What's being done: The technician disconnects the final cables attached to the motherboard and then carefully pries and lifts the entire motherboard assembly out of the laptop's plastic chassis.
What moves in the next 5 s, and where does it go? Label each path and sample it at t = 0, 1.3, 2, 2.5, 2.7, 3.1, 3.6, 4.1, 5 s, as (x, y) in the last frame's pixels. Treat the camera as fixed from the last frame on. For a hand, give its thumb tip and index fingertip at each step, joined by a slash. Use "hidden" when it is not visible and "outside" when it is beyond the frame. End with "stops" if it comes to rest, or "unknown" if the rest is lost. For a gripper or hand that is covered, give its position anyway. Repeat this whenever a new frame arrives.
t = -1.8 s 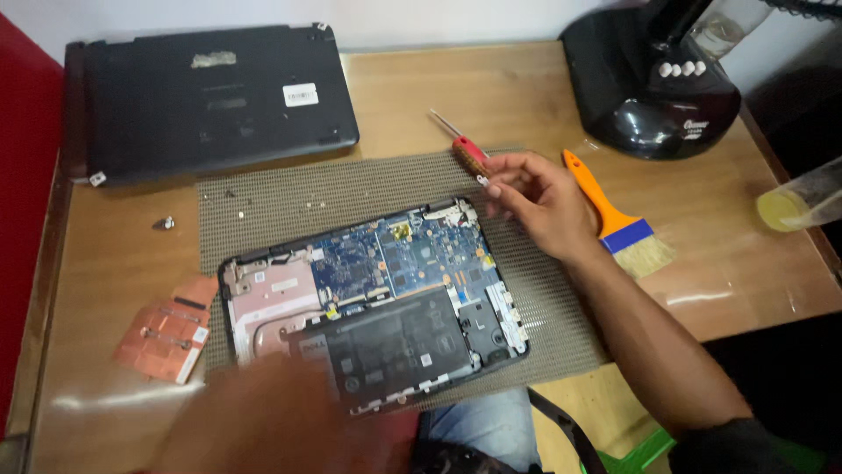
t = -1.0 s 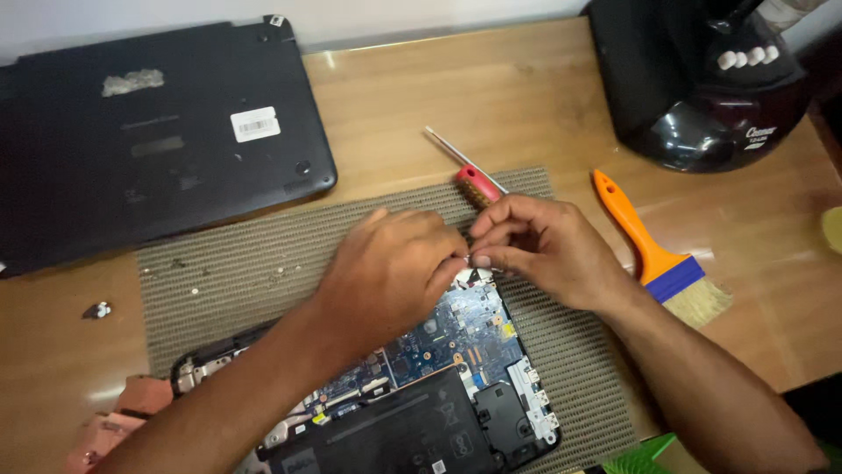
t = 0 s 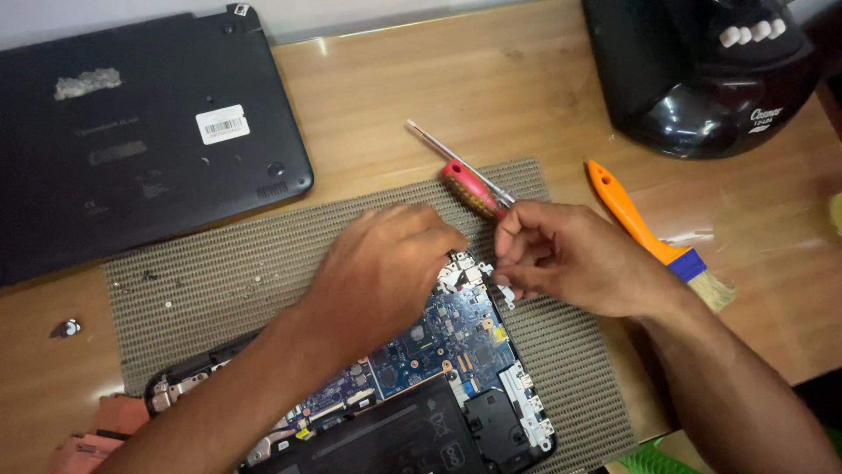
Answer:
small silver metal bracket: (501, 287) (501, 280) (498, 277) (458, 277) (455, 281) (453, 285) (456, 291) (451, 288) (495, 300)
left hand: (451, 253)/(463, 255) (443, 261)/(468, 235) (371, 373)/(363, 283) (371, 379)/(362, 290) (373, 382)/(364, 291) (374, 380)/(376, 301) (384, 388)/(381, 303) (388, 386)/(382, 301) (380, 387)/(378, 303)
right hand: (504, 287)/(500, 266) (503, 287)/(489, 279) (494, 278)/(484, 274) (473, 277)/(458, 267) (471, 286)/(461, 265) (469, 296)/(460, 270) (507, 286)/(464, 301) (516, 303)/(458, 295) (517, 312)/(508, 306)

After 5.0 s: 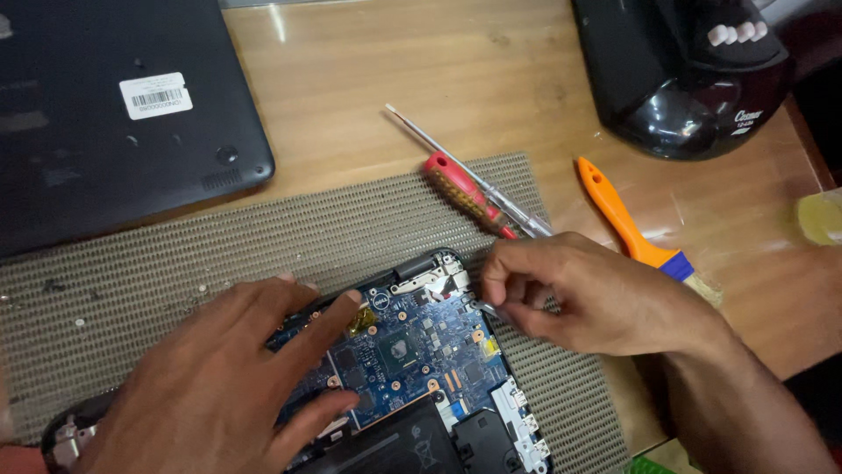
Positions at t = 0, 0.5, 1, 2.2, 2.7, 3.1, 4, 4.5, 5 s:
small silver metal bracket: (485, 308) (493, 316) (487, 308) (446, 330) (414, 363) (411, 378) (518, 334) (506, 348) (506, 349)
left hand: (354, 412)/(353, 313) (354, 412)/(355, 313) (357, 413)/(353, 310) (363, 408)/(426, 359) (400, 431)/(402, 403) (405, 441)/(405, 420) (438, 473)/(458, 398) outside/(512, 412) outside/(505, 418)
right hand: (509, 321)/(501, 315) (499, 324)/(511, 307) (496, 322)/(483, 297) (452, 351)/(472, 330) (434, 374)/(447, 332) (421, 396)/(432, 358) (518, 327)/(490, 313) (506, 345)/(481, 331) (503, 353)/(479, 334)

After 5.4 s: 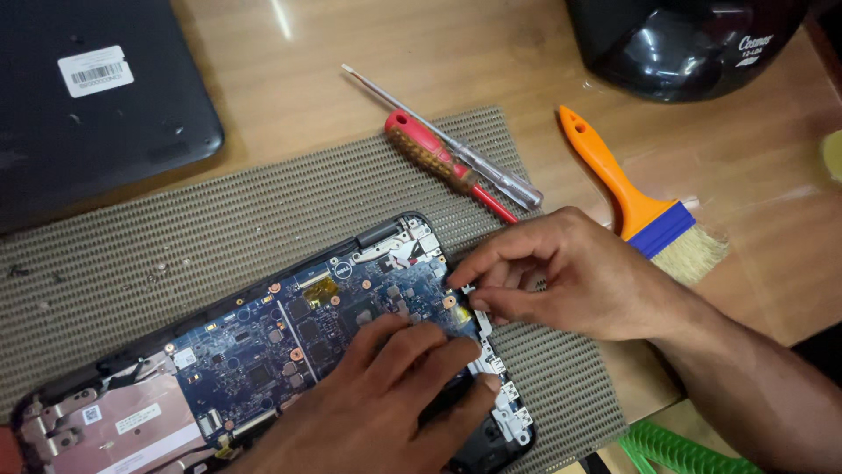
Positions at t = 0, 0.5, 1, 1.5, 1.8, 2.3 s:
small silver metal bracket: (479, 313) (480, 316) (482, 295) (481, 276) (474, 311) (469, 318)
left hand: (447, 434)/(481, 392) (465, 451)/(474, 390) outside/(471, 397) stops
right hand: (476, 314)/(449, 293) (472, 320)/(450, 305) (516, 296)/(505, 290) (496, 269)/(463, 260) (475, 308)/(467, 289) (472, 313)/(465, 296)

